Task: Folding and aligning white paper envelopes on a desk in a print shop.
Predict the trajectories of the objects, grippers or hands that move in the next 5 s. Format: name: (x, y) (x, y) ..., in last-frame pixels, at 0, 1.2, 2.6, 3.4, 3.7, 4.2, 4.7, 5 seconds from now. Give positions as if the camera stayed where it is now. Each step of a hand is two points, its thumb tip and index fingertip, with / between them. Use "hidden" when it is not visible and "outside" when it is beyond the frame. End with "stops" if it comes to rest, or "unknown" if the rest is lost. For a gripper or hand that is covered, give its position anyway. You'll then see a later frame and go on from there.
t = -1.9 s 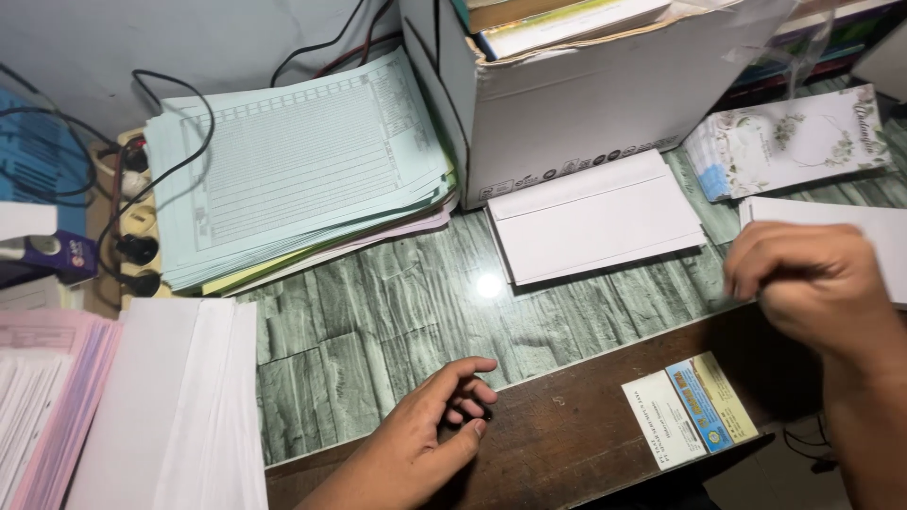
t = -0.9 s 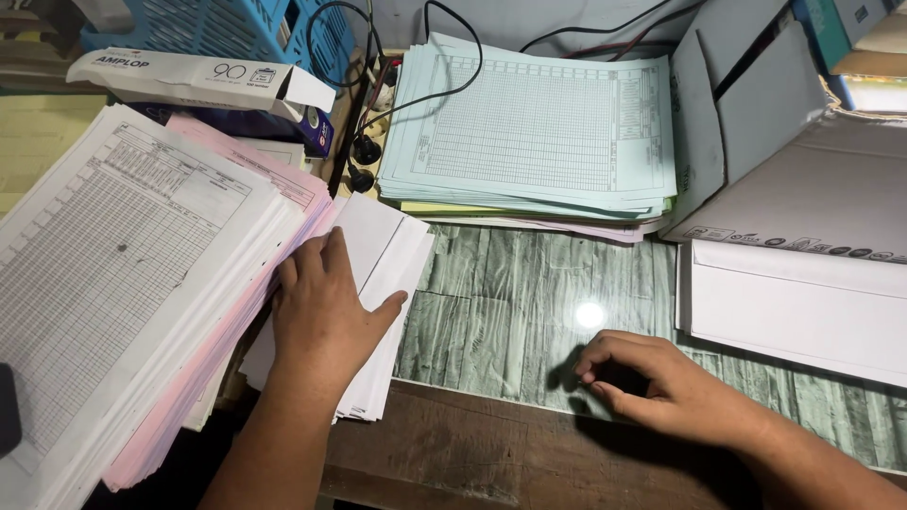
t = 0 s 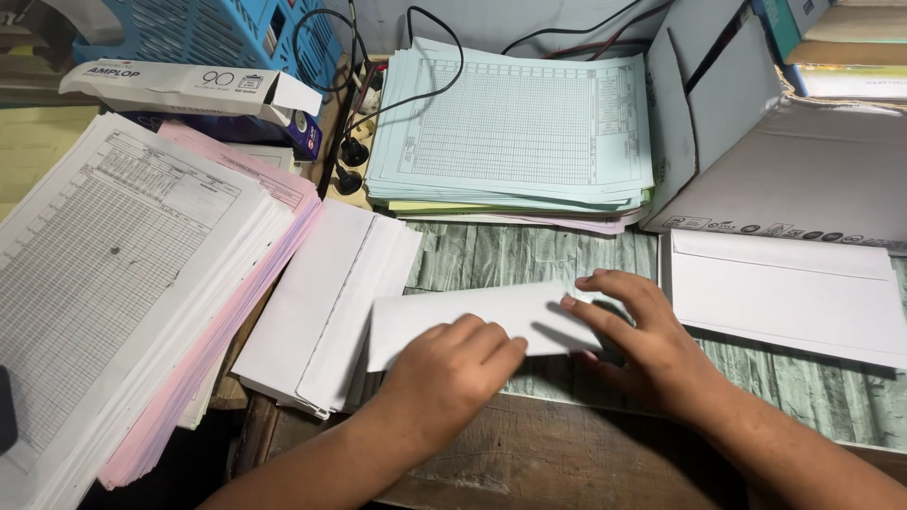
white envelope: (485, 323) (535, 321) hidden hidden hidden hidden hidden hidden
white envelope: (315, 305) (436, 302) (519, 326) hidden hidden hidden hidden hidden
white envelope: hidden (319, 294) (318, 302) (505, 315) (491, 309) (496, 318) (496, 318) hidden
white envelope: hidden hidden hidden (322, 304) (322, 304) (319, 304) (452, 295) (502, 316)
left hand: (485, 354)/(500, 325) (463, 332)/(481, 287) (377, 304)/(355, 252) (527, 362)/(552, 342) (549, 359)/(541, 315) (384, 298)/(350, 276) (489, 325)/(491, 308) (542, 371)/(551, 336)
right hand: (581, 361)/(571, 295) (595, 345)/(585, 327) (582, 349)/(569, 329) (623, 313)/(602, 287) (581, 357)/(567, 324) (581, 354)/(565, 324) (593, 329)/(588, 296) (605, 350)/(583, 309)

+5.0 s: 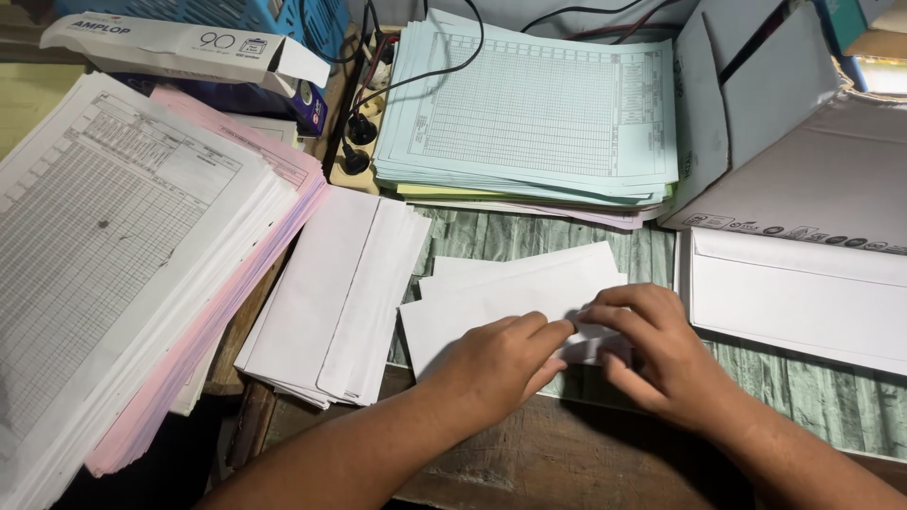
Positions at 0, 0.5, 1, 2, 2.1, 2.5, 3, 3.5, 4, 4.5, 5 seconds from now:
white envelope: (323, 295) (320, 291) (323, 290) (517, 315) (517, 315) (517, 315) hidden hidden hidden hidden hidden
white envelope: hidden hidden hidden (324, 292) (324, 292) (325, 291) (500, 315) (512, 318) (512, 318) hidden hidden
white envelope: hidden hidden hidden hidden hidden hidden (325, 293) (325, 293) (357, 273) (510, 311) (546, 325)
left hand: (554, 368)/(566, 332) (399, 275)/(349, 219) (388, 292)/(363, 259) (483, 319)/(494, 281) (434, 288)/(423, 240) (385, 279)/(374, 237) (535, 355)/(555, 326) (390, 274)/(344, 231) (396, 263)/(387, 248) (536, 368)/(552, 342) (386, 271)/(355, 223)
right hand: (620, 350)/(600, 306) (592, 341)/(579, 322) (593, 343)/(579, 322) (584, 355)/(570, 316) (590, 337)/(576, 317) (590, 341)/(573, 318) (620, 339)/(613, 302) (606, 342)/(596, 302) (598, 333)/(588, 300) (643, 327)/(632, 290) (592, 340)/(575, 324)

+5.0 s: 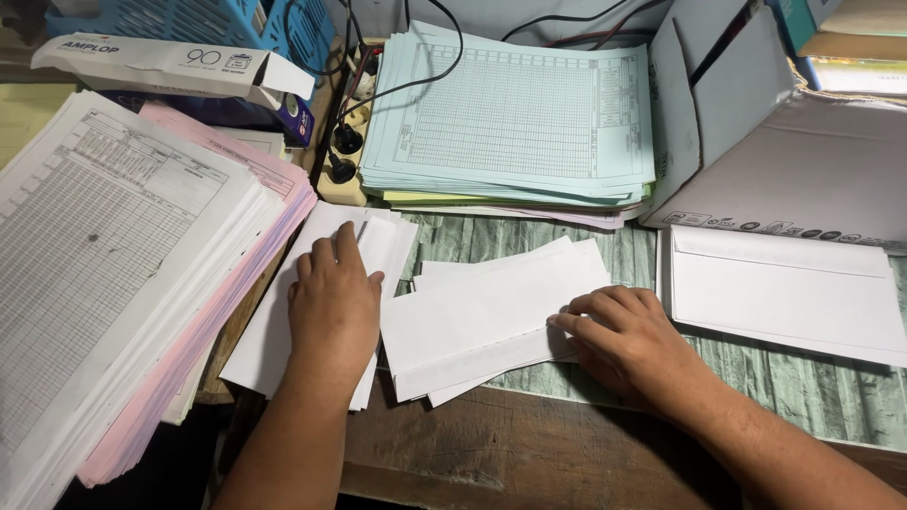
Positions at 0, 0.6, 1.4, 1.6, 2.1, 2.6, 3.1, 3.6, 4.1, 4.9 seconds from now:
white envelope: (308, 305) (432, 289) (495, 322) (495, 322) (495, 322) hidden hidden hidden hidden hidden
white envelope: hidden (308, 302) (308, 302) (309, 302) (360, 267) (487, 317) hidden hidden hidden hidden
bundle of white envelopes: hidden hidden hidden hidden hidden hidden (496, 317) (515, 330) (517, 315) (615, 309)
left hand: (375, 277)/(342, 230) (467, 306)/(475, 264) (379, 272)/(344, 228) (375, 280)/(348, 234) (397, 266)/(390, 251) (531, 369)/(539, 289) (526, 371)/(495, 244) (528, 380)/(506, 243) (539, 336)/(513, 267) (601, 363)/(556, 238)
right hand: (578, 339)/(561, 323) (580, 339)/(564, 315) (581, 345)/(569, 320) (586, 340)/(577, 314) (586, 336)/(575, 309) (615, 308)/(603, 283) (621, 308)/(601, 263) (609, 314)/(604, 267) (662, 283)/(650, 242) (630, 346)/(664, 297)

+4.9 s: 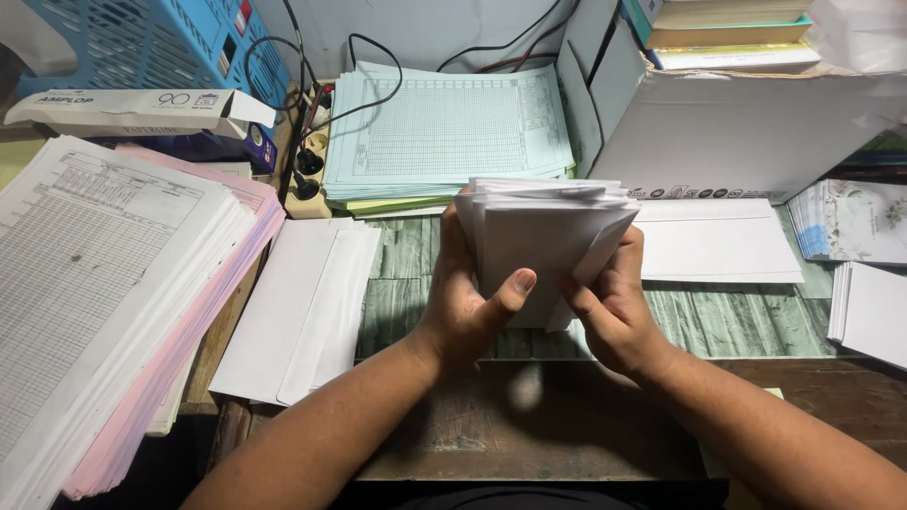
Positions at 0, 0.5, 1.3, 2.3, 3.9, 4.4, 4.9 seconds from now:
bundle of white envelopes: (546, 248) (552, 253) (557, 254) (565, 226) hidden hidden (906, 283)
left hand: (534, 278)/(488, 194) (557, 301)/(494, 178) (533, 270)/(520, 237) (525, 271)/(514, 243) (555, 308)/(549, 289) (558, 328)/(561, 314) (531, 337)/(532, 314)
right hand: (568, 285)/(586, 239) (559, 294)/(581, 253) (558, 278)/(573, 237) (559, 271)/(574, 224) unknown

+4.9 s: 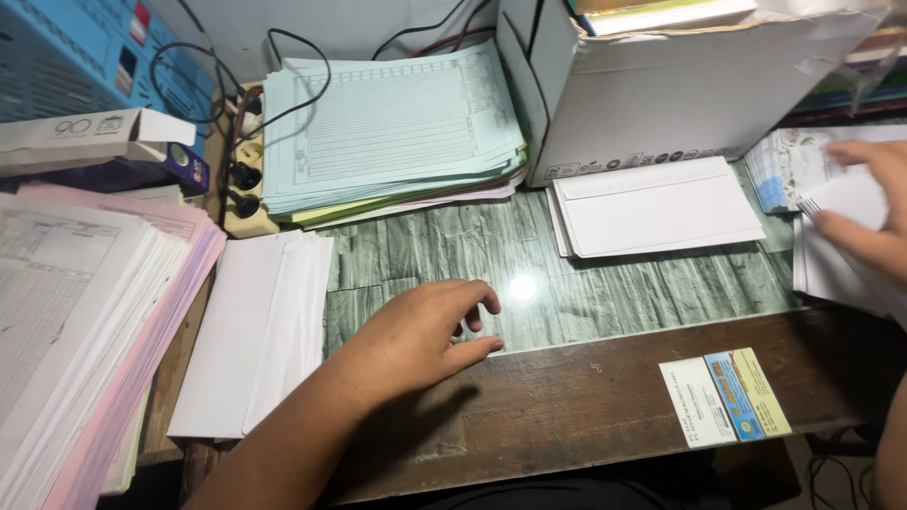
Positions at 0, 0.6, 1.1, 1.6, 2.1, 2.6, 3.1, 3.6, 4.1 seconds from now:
white envelope: (244, 334) (244, 334) (249, 336) (262, 329) (418, 344) (428, 348) (428, 348) (428, 348) hidden
white envelope: hidden hidden hidden hidden (252, 335) (259, 334) (271, 317) (374, 306) (435, 302)
left hand: (496, 341)/(495, 316) (345, 299)/(248, 249) (332, 303)/(236, 244) (323, 300)/(246, 247) (464, 372)/(450, 252) (329, 307)/(291, 282) (309, 277)/(304, 270) (407, 301)/(421, 282) (463, 336)/(492, 304)
right hand: (798, 212)/(806, 141) (481, 340)/(456, 327) (490, 339)/(458, 316) (488, 337)/(459, 309) (493, 320)/(485, 305) (510, 367)/(501, 339) (521, 349)/(517, 339) (520, 337)/(528, 316) (537, 277)/(522, 271)

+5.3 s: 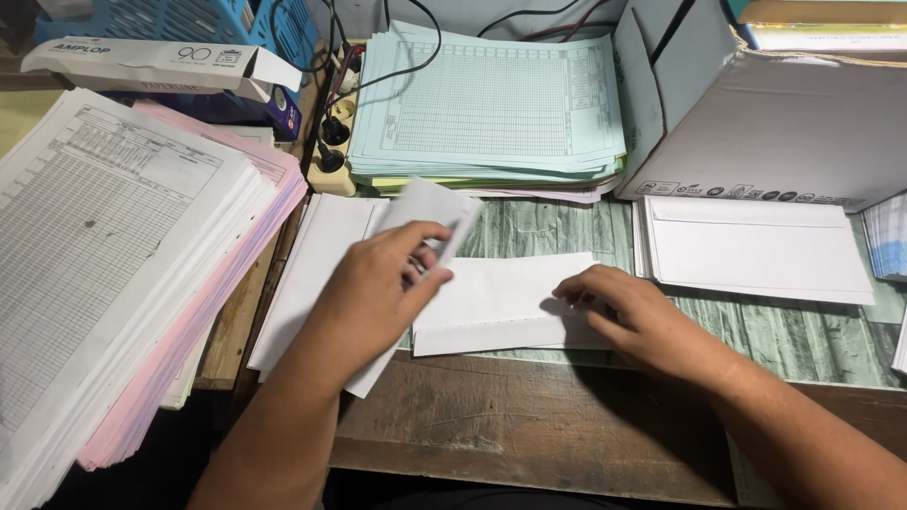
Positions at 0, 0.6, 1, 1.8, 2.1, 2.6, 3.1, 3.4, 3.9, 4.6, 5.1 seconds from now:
white envelope: (397, 280) (487, 296) (507, 309) (507, 309) hidden hidden hidden hidden hidden hidden hidden
white envelope: (309, 276) (309, 276) (309, 276) (429, 255) (495, 291) (497, 300) (506, 310) (506, 310) (506, 310) hidden hidden
white envelope: hidden hidden hidden (320, 287) (320, 287) (320, 287) (320, 287) (322, 292) (432, 281) (483, 309) (489, 309)
left hand: (434, 279)/(437, 242) (505, 332)/(538, 287) (402, 278)/(352, 219) (460, 264)/(457, 252) (525, 335)/(546, 314) (532, 344)/(559, 300) (394, 268)/(348, 217) (375, 279)/(348, 224) (446, 279)/(461, 234) (497, 333)/(519, 305) (367, 294)/(348, 233)
right hand: (579, 321)/(562, 302) (585, 332)/(565, 298) (585, 331)/(564, 306) (578, 321)/(569, 306) (601, 287)/(592, 278) (590, 313)/(578, 302) (586, 347)/(575, 331) (584, 347)/(571, 330) (579, 335)/(558, 299) (572, 326)/(558, 295) (567, 335)/(559, 306)

